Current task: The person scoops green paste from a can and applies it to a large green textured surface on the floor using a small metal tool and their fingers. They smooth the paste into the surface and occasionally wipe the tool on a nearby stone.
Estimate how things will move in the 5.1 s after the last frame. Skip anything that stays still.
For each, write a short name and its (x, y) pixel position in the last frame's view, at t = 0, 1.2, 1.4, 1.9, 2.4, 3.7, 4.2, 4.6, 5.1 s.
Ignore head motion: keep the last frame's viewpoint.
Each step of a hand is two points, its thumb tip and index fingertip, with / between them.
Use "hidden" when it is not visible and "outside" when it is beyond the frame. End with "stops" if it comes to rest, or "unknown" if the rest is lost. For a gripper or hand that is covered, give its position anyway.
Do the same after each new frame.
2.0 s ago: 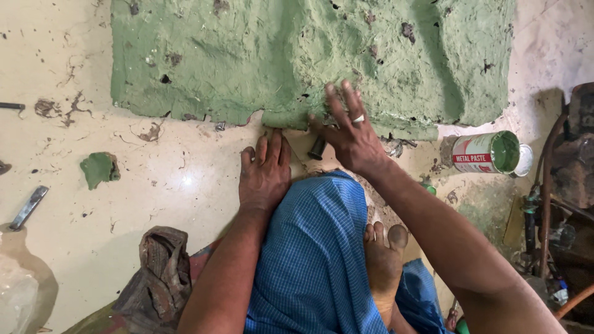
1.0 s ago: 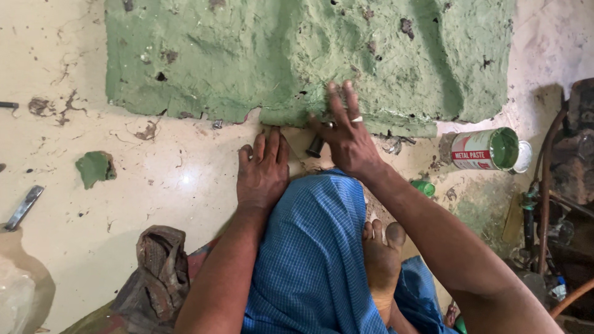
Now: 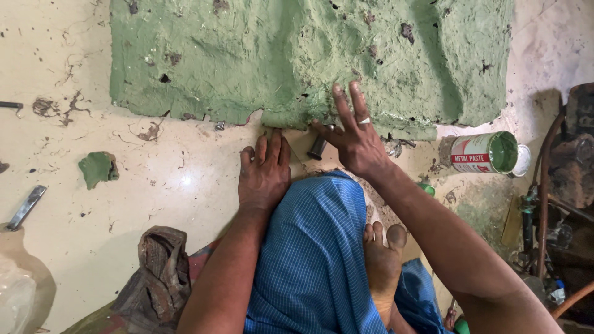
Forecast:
right hand: (342, 131)/(313, 123) (343, 131)/(311, 116) (347, 118)/(317, 108) (371, 111)/(328, 96) (378, 104)/(344, 78) (399, 127)/(393, 99) (401, 125)/(398, 95) (404, 135)/(391, 99) (403, 117)/(399, 87)

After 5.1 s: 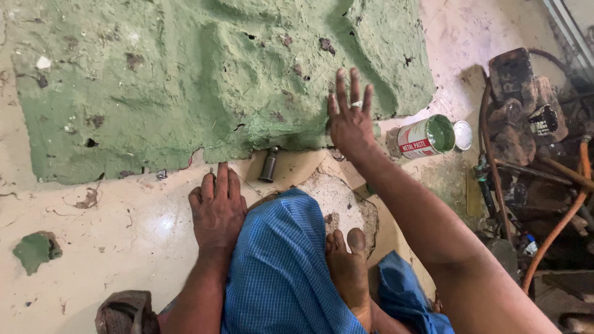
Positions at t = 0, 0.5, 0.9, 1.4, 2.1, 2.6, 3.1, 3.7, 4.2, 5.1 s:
flat paste-stained metal scraper blade: hidden (431, 238) (431, 238) (431, 238) (431, 238) (431, 238) (436, 252) (428, 253) (420, 243) (431, 203)
left hand: (237, 194)/(230, 171) (236, 192)/(228, 170) (235, 193)/(229, 171) (237, 193)/(229, 171) (230, 192)/(225, 177) (215, 197)/(217, 180) (209, 199)/(213, 184) (211, 200)/(212, 184) (209, 204)/(207, 191) (207, 210)/(208, 193)
right hand: (341, 120)/(330, 93) (328, 118)/(333, 81) (351, 127)/(324, 106) (355, 137)/(330, 109) (432, 255)/(439, 239) (421, 258)/(444, 234) (444, 262)/(446, 250) (435, 276)/(432, 250) (432, 264)/(425, 241) (424, 218)/(435, 215)

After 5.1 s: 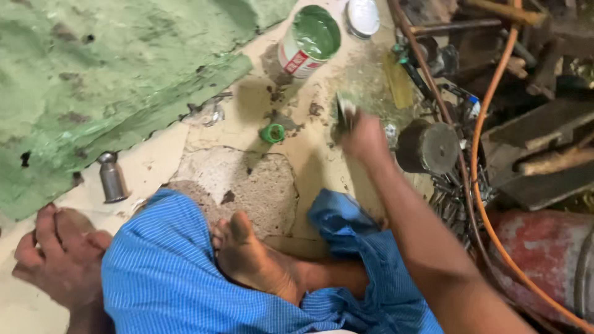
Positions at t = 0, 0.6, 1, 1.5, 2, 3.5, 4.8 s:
flat paste-stained metal scraper blade: (344, 114) (355, 147) (360, 150) (350, 103) (336, 151) (468, 141) (474, 181)
left hand: (76, 252)/(64, 235) (65, 247)/(50, 233) (63, 248)/(49, 234) (79, 252)/(63, 242) (68, 243)/(55, 229) (96, 210)/(82, 194) (88, 215)/(80, 202)
right hand: (341, 134)/(354, 125) (358, 152)/(365, 134) (366, 159)/(363, 140) (354, 134)/(361, 118) (346, 154)/(351, 133) (456, 151)/(463, 136) (464, 179)/(467, 165)

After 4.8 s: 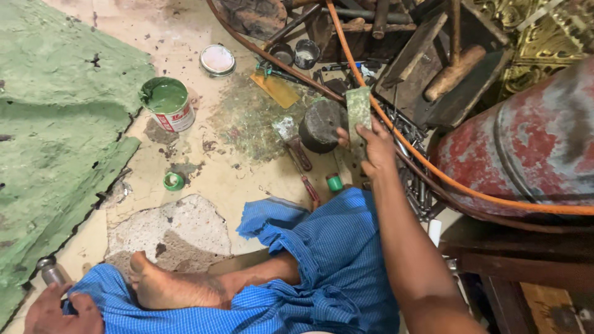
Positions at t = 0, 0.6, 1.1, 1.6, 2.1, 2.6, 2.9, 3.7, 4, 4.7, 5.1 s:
flat paste-stained metal scraper blade: (359, 125) (321, 107) (326, 141) (337, 129) (356, 136) (325, 123) (355, 129) (333, 134) (315, 108) (340, 118) (350, 108)
left hand: (69, 301)/(61, 294) (76, 307)/(70, 305) (71, 301)/(66, 303) (71, 301)/(69, 293) (73, 298)/(70, 294) (73, 292)/(70, 291) (74, 292)/(73, 290) (83, 292)/(79, 295) (78, 295)/(76, 291) (81, 287)/(77, 286) (77, 292)/(74, 290)
right hand: (360, 128)/(359, 115) (322, 127)/(320, 111) (337, 159)/(329, 142) (339, 149)/(336, 131) (370, 139)/(356, 129) (333, 147)/(329, 131) (353, 150)/(361, 131) (352, 158)/(338, 137) (333, 133)/(319, 110) (354, 135)/(349, 114) (364, 117)/(359, 111)

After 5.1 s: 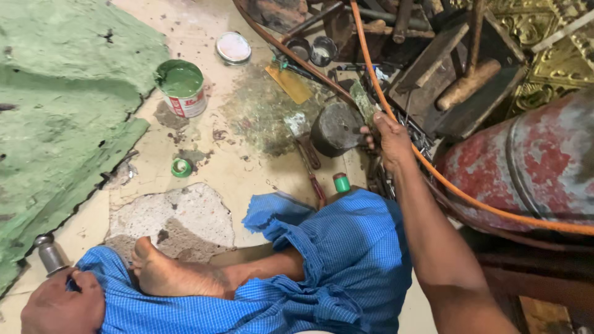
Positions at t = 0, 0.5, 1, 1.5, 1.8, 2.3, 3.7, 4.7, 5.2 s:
flat paste-stained metal scraper blade: (364, 106) (345, 92) (361, 125) (267, 151) stops
left hand: (75, 279)/(72, 276) (78, 282)/(74, 283) (77, 282)/(74, 278) (82, 277)/(79, 276) (93, 272)/(89, 279) (88, 276)/(79, 283) (76, 286)/(77, 288) (124, 190)/(123, 185) (116, 194)/(114, 183)
right hand: (376, 115)/(370, 109) (347, 112)/(355, 99) (369, 137)/(369, 119) (306, 148)/(308, 142) (333, 122)/(346, 100) (332, 123)/(330, 105) (186, 221)/(171, 188) (169, 172)/(155, 133) (124, 156)/(78, 151)

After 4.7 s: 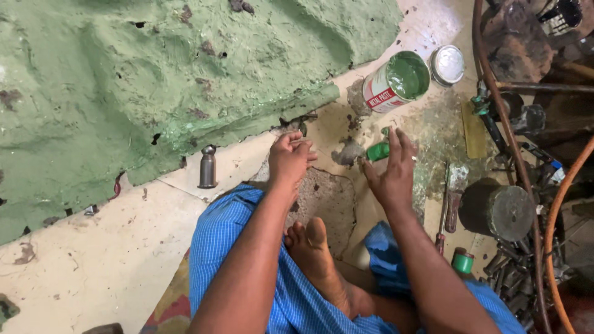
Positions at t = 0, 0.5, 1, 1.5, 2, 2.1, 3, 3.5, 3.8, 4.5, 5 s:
right hand: (364, 162)/(392, 127) (330, 114)/(308, 85) (327, 112)/(303, 88) (324, 105)/(294, 93) (305, 121)/(278, 100) (304, 116)/(279, 94) (325, 109)/(297, 95) (337, 99)/(308, 90) (321, 119)/(295, 103) (329, 105)/(298, 100) (329, 100)/(297, 92)

